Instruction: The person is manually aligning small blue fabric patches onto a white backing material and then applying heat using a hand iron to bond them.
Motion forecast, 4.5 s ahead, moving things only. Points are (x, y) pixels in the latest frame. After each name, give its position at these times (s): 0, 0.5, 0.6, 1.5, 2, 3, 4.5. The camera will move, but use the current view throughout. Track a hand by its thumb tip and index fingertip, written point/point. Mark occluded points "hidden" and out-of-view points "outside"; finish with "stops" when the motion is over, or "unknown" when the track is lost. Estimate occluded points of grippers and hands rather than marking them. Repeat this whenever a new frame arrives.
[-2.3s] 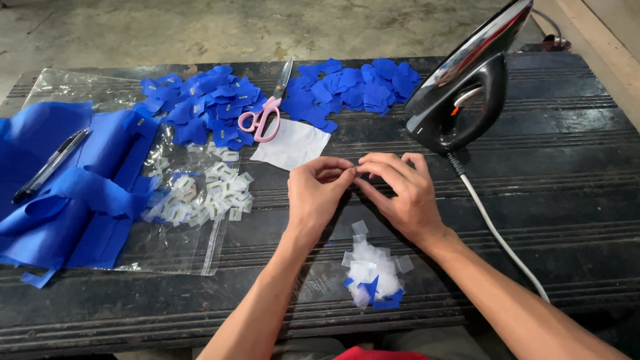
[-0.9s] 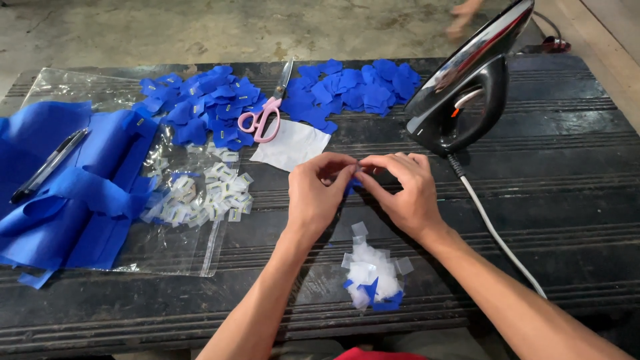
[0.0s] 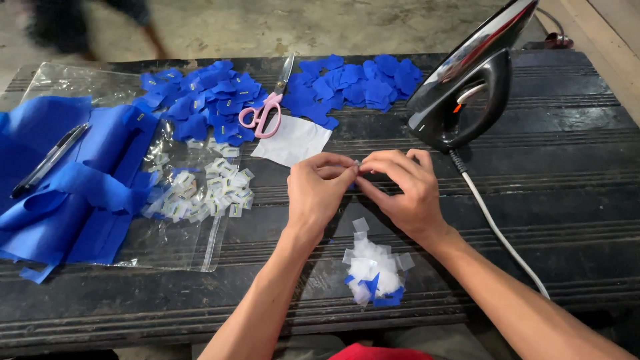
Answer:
small blue fabric patch: (352, 185) (352, 185) (352, 185) (344, 175) stops
small clear transfer label: (357, 164) (359, 158) (357, 160) (346, 171) stops
left hand: (354, 172)/(356, 165) (337, 159)/(344, 154) (336, 173)/(340, 157) (341, 181)/(340, 165) stops
right hand: (355, 173)/(359, 168) (360, 166)/(362, 160) (360, 168)/(361, 159) (350, 176)/(347, 160) stops

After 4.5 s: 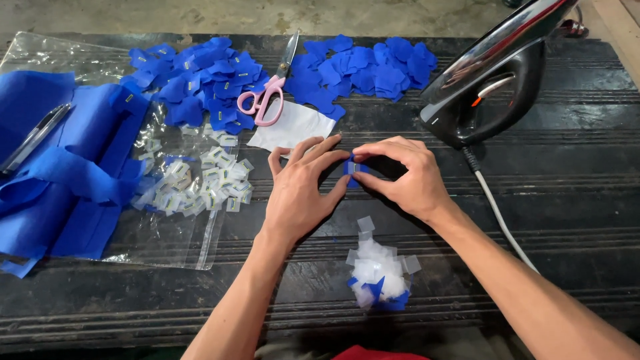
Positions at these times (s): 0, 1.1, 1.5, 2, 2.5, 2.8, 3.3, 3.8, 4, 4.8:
white paper sheet: (292, 126) (292, 126) (292, 126) (292, 126) (292, 126) (292, 126) (292, 126) (292, 126) (292, 126) (297, 138)
left hand: (346, 180)/(348, 158) (346, 179)/(349, 158) (345, 179)/(348, 158) (347, 180)/(348, 159) (346, 179)/(348, 158) (346, 180)/(349, 158) (346, 180)/(347, 158) (345, 178)/(348, 157) (346, 177)/(347, 156) (313, 166)/(301, 146)
right hand: (353, 173)/(354, 151) (353, 174)/(355, 148) (353, 175)/(355, 148) (352, 176)/(355, 150) (352, 175)/(353, 149) (352, 175)/(353, 149) (355, 177)/(358, 144) (367, 174)/(367, 157) (365, 174)/(366, 162) (366, 172)/(366, 163)

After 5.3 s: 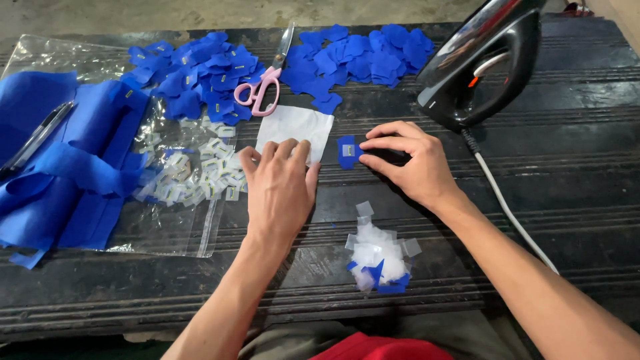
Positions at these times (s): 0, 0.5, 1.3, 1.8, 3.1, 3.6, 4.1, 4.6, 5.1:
black electric iron: (484, 60) (484, 60) (484, 60) (484, 60) (427, 72) (432, 146) (429, 151) (424, 147) (420, 148)
white paper sheet: (295, 132) (297, 128) (348, 142) (349, 151) stops
left hand: (315, 168)/(306, 146) (302, 153)/(306, 145) (363, 161)/(351, 149) (364, 170)/(325, 139) (364, 169)/(322, 137) (367, 172)/(322, 136) stops
right hand: (361, 157)/(362, 147) (361, 154)/(361, 145) (391, 130)/(374, 131) (397, 130)/(384, 130) (452, 61)/(460, 56) (417, 124)/(449, 119) (414, 143)/(439, 122) (408, 137)/(433, 116) (405, 139)/(428, 115)

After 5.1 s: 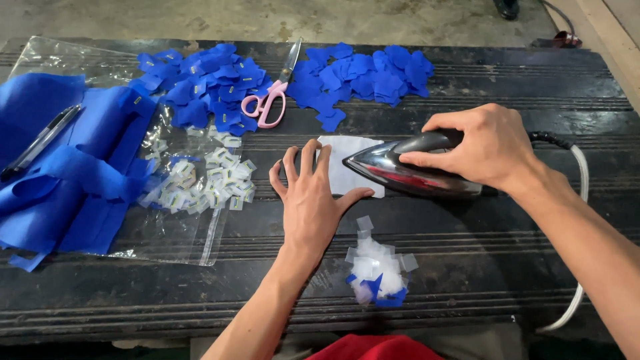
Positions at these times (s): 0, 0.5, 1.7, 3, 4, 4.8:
black electric iron: (420, 166) (426, 170) (449, 137) (492, 84) (492, 89) (492, 89)
white paper sheet: (348, 166) (348, 166) (348, 166) (348, 166) (350, 148) (315, 143)
left hand: (371, 189)/(329, 151) (372, 189)/(328, 151) (372, 190)/(329, 152) (374, 189)/(346, 157) (339, 166)/(339, 164) (305, 171)/(313, 155)
right hand: (407, 158)/(428, 136) (413, 162)/(434, 145) (448, 116)/(463, 112) (531, 76)/(539, 98) (379, 162)/(370, 162) (369, 174)/(361, 172)

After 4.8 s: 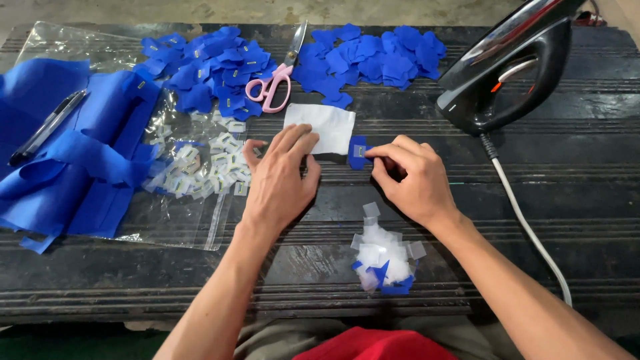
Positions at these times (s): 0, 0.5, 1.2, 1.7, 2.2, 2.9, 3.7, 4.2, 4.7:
white paper sheet: (320, 128) (316, 120) (313, 109) (311, 111) stops
left hand: (310, 156)/(318, 140) (311, 138)/(305, 125) (330, 122)/(304, 108) (336, 126)/(302, 110) (341, 124)/(299, 110) (344, 135)/(338, 115) (361, 169)/(352, 148) stops
right hand: (376, 160)/(368, 158) (374, 161)/(369, 160) (369, 161)/(368, 159) (370, 161)/(368, 158) (371, 163)/(369, 160) (370, 157)/(372, 155) (364, 159)/(366, 148) stops

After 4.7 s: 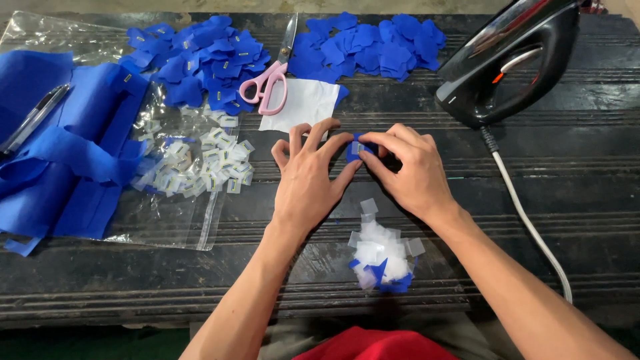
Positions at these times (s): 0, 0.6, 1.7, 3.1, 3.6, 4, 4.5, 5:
small clear transfer label: (357, 148) (357, 148) (359, 148) (374, 178) (374, 203) (373, 219) hidden hidden
left hand: (357, 164)/(351, 141) (356, 163)/(351, 140) (357, 163)/(350, 140) (357, 162)/(350, 141) (355, 155)/(348, 141) (356, 154)/(349, 140) (354, 155)/(356, 131) (347, 151)/(339, 110)
right hand: (360, 153)/(361, 140) (360, 153)/(361, 141) (360, 154)/(362, 142) (373, 169)/(384, 174) (365, 205)/(379, 198) (372, 215)/(378, 209) (370, 141)/(384, 106) (366, 149)/(374, 113)

